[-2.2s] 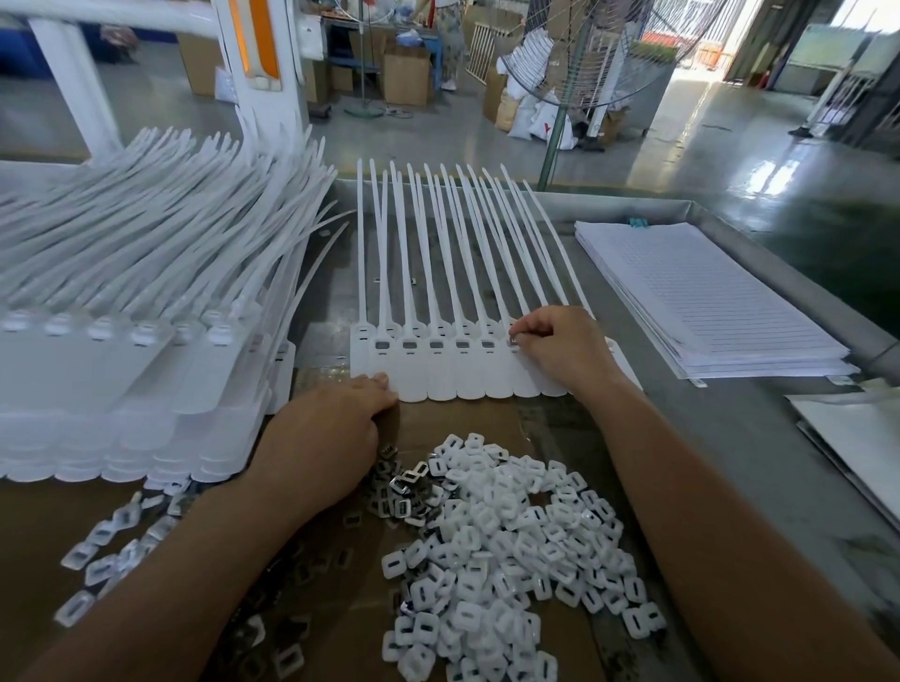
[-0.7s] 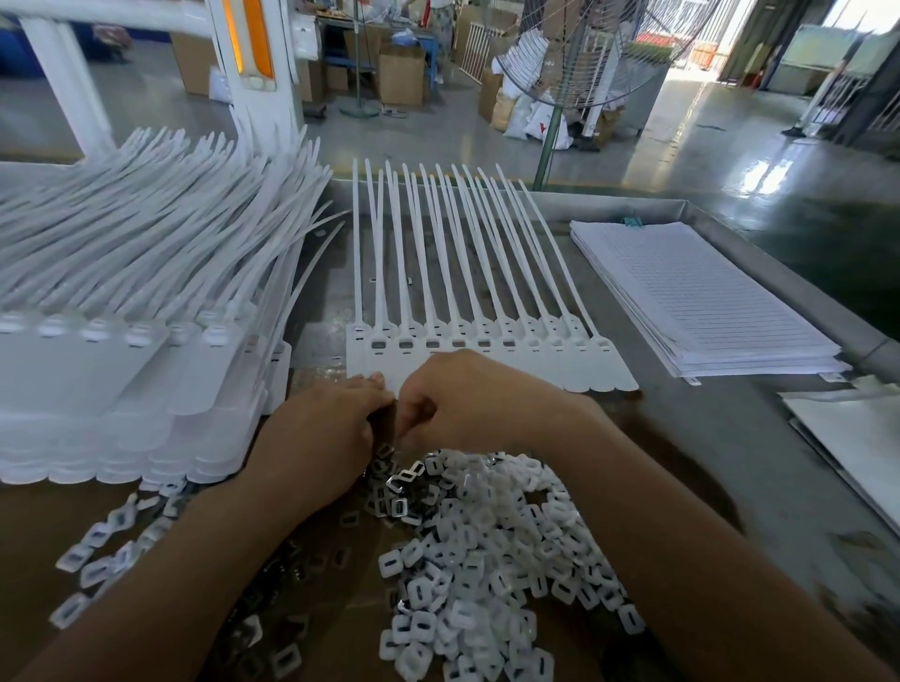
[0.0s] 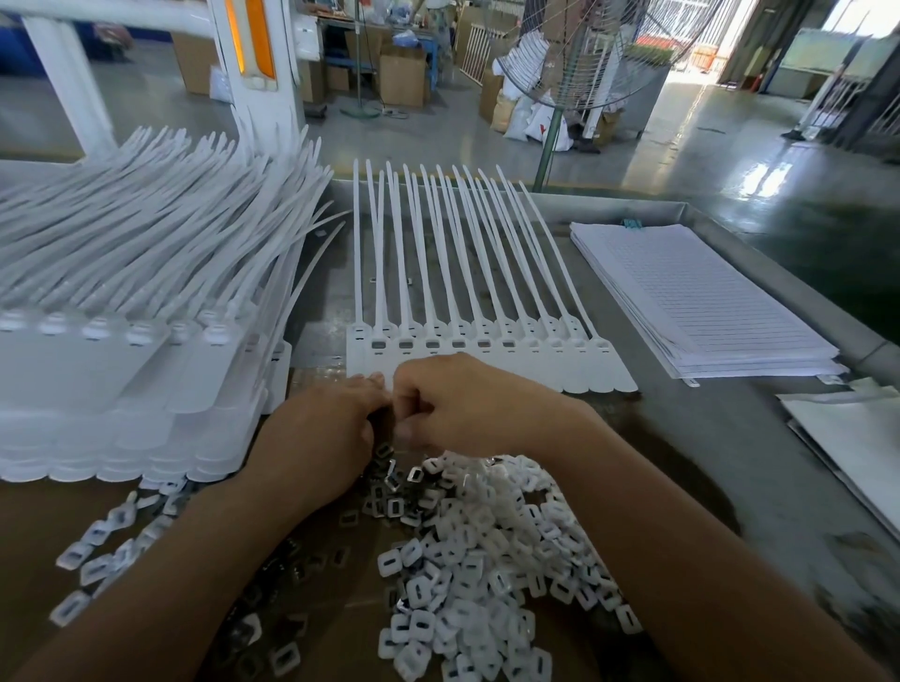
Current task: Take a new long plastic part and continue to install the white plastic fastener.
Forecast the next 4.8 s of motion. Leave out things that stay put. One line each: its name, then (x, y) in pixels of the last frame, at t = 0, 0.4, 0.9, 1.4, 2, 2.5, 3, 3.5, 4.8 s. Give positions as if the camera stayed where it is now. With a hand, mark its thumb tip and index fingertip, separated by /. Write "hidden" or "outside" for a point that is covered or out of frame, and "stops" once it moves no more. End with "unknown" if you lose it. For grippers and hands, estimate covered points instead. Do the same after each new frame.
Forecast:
small metal clip: (399, 444) (446, 368) (541, 318) (533, 340) stops
small metal clip: hidden hidden hidden hidden hidden hidden hidden (394, 471) (420, 430)
left hand: (362, 407)/(399, 395) (363, 402)/(404, 360) (361, 399)/(403, 360) (363, 398)/(404, 359) (360, 399)/(402, 360) (361, 399)/(403, 360) (362, 406)/(405, 369) (360, 406)/(406, 374) (362, 405)/(403, 367)
right hand: (392, 428)/(398, 430) (439, 364)/(435, 369) (537, 324)/(539, 312) (536, 326)/(524, 332) (526, 332)/(523, 331) (529, 321)/(520, 326) (397, 445)/(393, 440) (393, 462)/(395, 461) (411, 433)/(404, 432)

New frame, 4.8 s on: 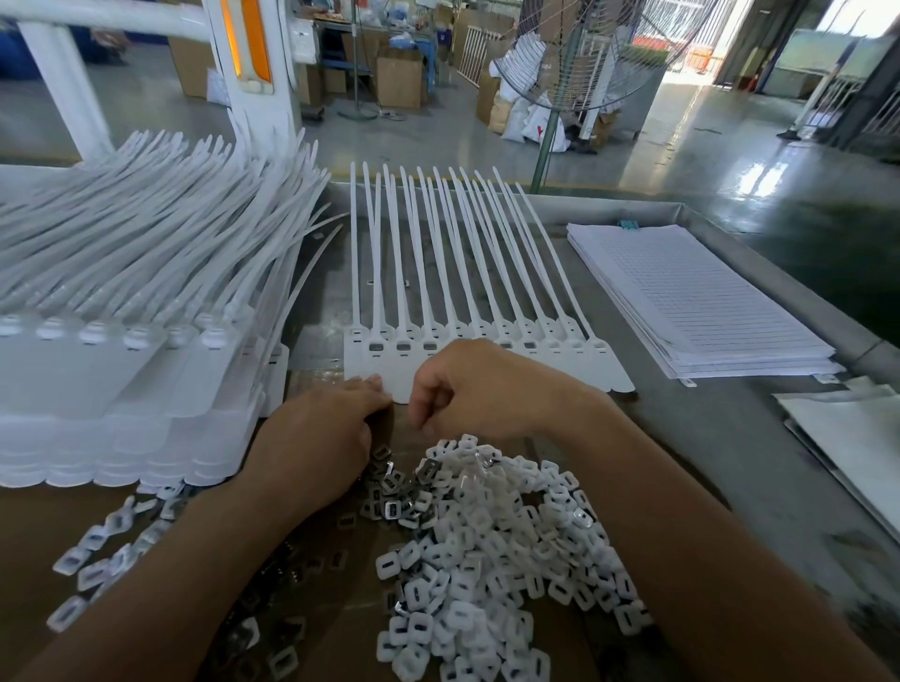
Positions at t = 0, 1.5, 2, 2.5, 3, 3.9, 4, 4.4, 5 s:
small metal clip: (420, 429) (562, 321) (550, 340) stops
left hand: (362, 404)/(403, 366) (361, 399)/(403, 360) (361, 398)/(403, 358) (361, 398)/(402, 358) (360, 398)/(401, 358) (360, 398)/(399, 361) (359, 398)/(400, 360) (342, 405)/(393, 367) (351, 398)/(388, 396)
right hand: (412, 432)/(405, 430) (564, 321)/(553, 316) (567, 334)/(541, 340) (560, 337)/(536, 339) (554, 334)/(541, 335) (585, 305)/(567, 293) (588, 293)/(566, 279) (413, 410)/(401, 407) (377, 421)/(372, 416)

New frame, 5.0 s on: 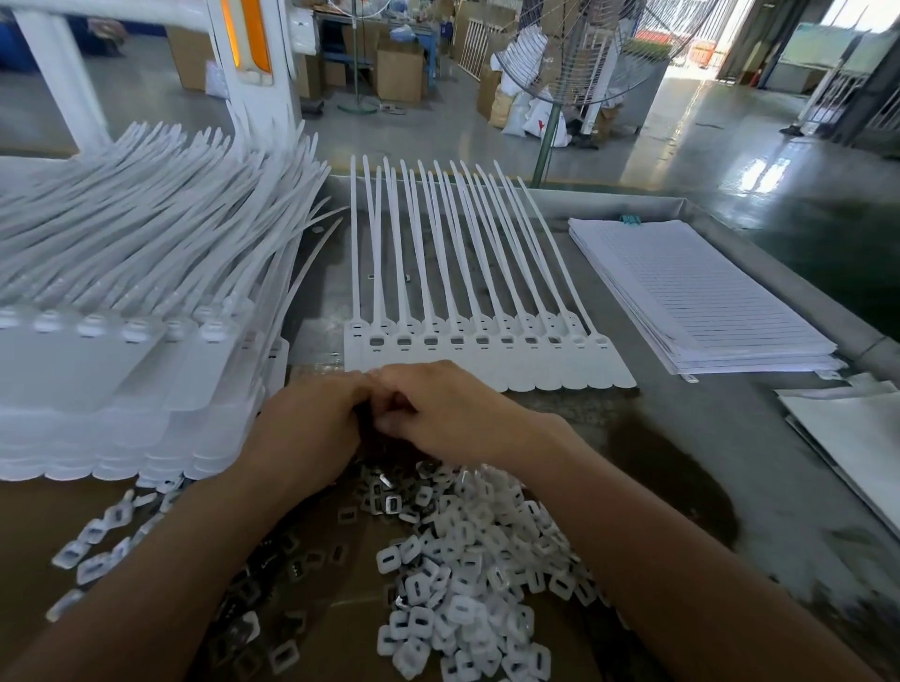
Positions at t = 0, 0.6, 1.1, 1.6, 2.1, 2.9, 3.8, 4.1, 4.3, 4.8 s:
small metal clip: (374, 412) (549, 309) (573, 336) (574, 338) (576, 338) hidden (578, 341) stops
small metal clip: hidden hidden hidden hidden hidden hidden (418, 453) (422, 416) (484, 340) (601, 335)
left hand: (352, 395)/(388, 393) (347, 395)/(394, 361) stops
right hand: (377, 418)/(372, 412) (543, 311)/(536, 297) (571, 335)/(565, 331) (572, 336)/(571, 329) (575, 331)/(570, 329) (543, 319)/(554, 319) (410, 447)/(405, 446) (416, 413)/(419, 413) (479, 350)/(471, 336) (598, 334)/(592, 323)

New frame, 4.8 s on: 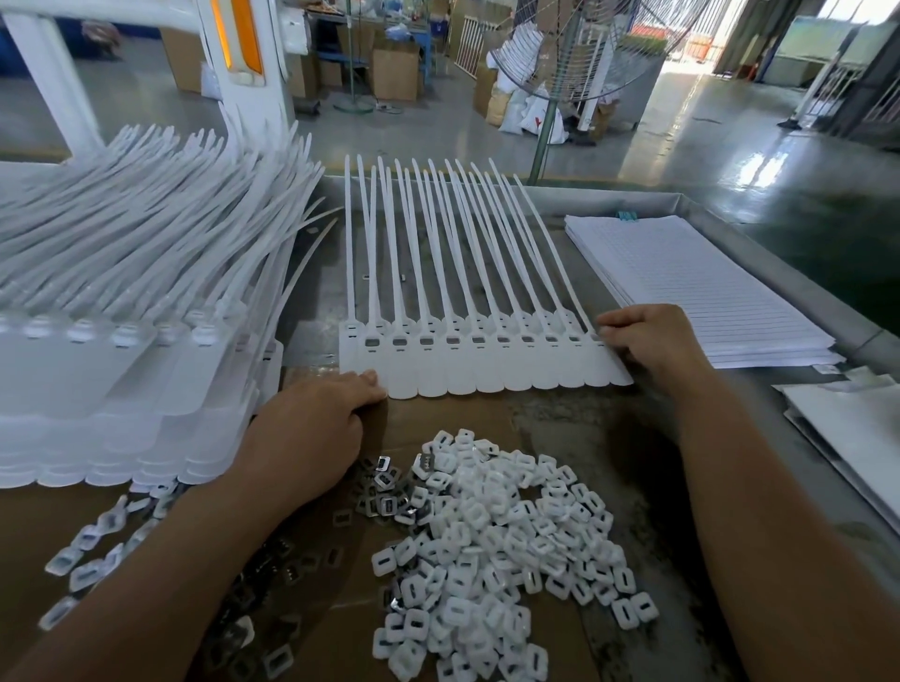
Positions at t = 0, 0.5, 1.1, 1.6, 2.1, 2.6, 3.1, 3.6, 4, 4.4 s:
white plastic fastener: hidden hidden hidden hidden (465, 436) (467, 438) (452, 384) (378, 337) stops
right hand: (595, 331)/(589, 320) (600, 332)/(593, 324) (612, 332)/(594, 323) (612, 314)/(597, 307) (458, 417)/(442, 414) (460, 442)/(457, 430) (451, 383)/(439, 381) (382, 337)/(371, 331) (375, 330)/(361, 329) (374, 328)/(362, 328)

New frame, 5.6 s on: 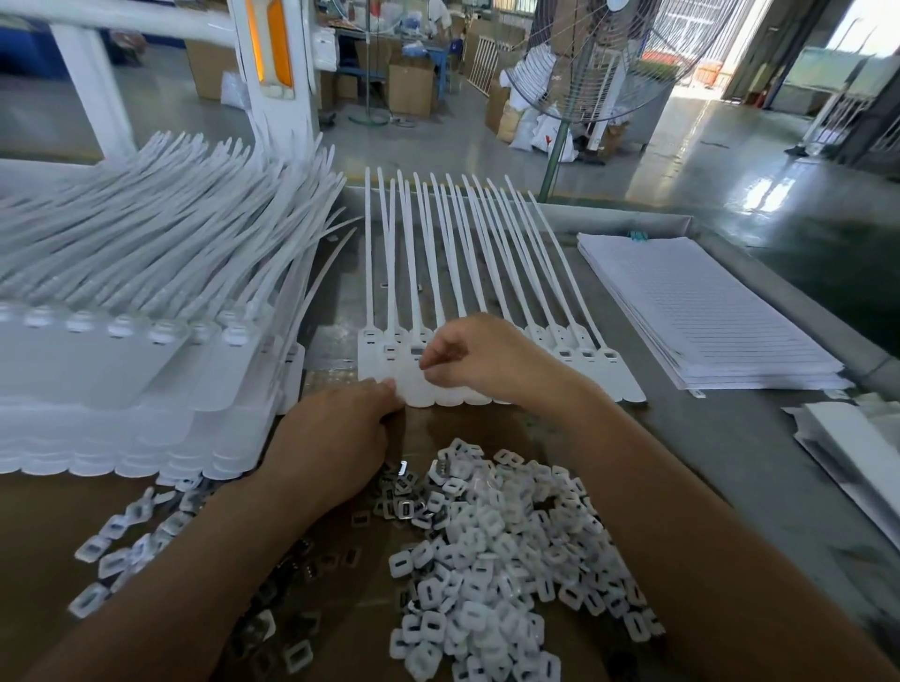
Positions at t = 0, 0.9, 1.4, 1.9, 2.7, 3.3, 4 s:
white plastic fastener: hidden (469, 416) (439, 347) (416, 348) stops
white plastic fastener: hidden hidden hidden hidden (457, 445) (455, 443) (467, 391)
right hand: (418, 374)/(413, 368) (459, 414)/(459, 409) (439, 343)/(438, 356) (416, 336)/(415, 357) (412, 340)/(411, 330) (449, 440)/(434, 433) (468, 386)/(456, 386)

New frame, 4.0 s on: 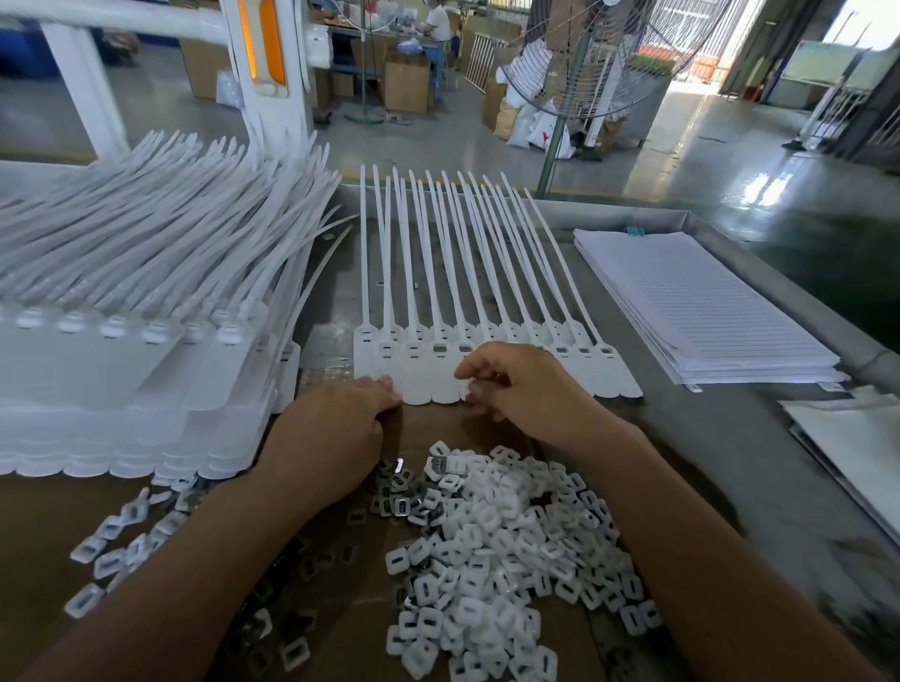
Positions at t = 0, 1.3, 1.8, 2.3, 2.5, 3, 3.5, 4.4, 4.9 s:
white plastic fastener: (464, 387) (441, 343) stops
white plastic fastener: hidden hidden hidden (501, 455) (501, 455) (499, 459) (500, 420) (469, 336) (467, 346)
right hand: (465, 382)/(453, 382) (439, 339)/(431, 342) (442, 340)/(433, 340) (443, 342)/(433, 339) (453, 370)/(442, 362) (485, 460)/(483, 452) (491, 418)/(485, 415) (468, 327)/(462, 335) (467, 341)/(460, 345)

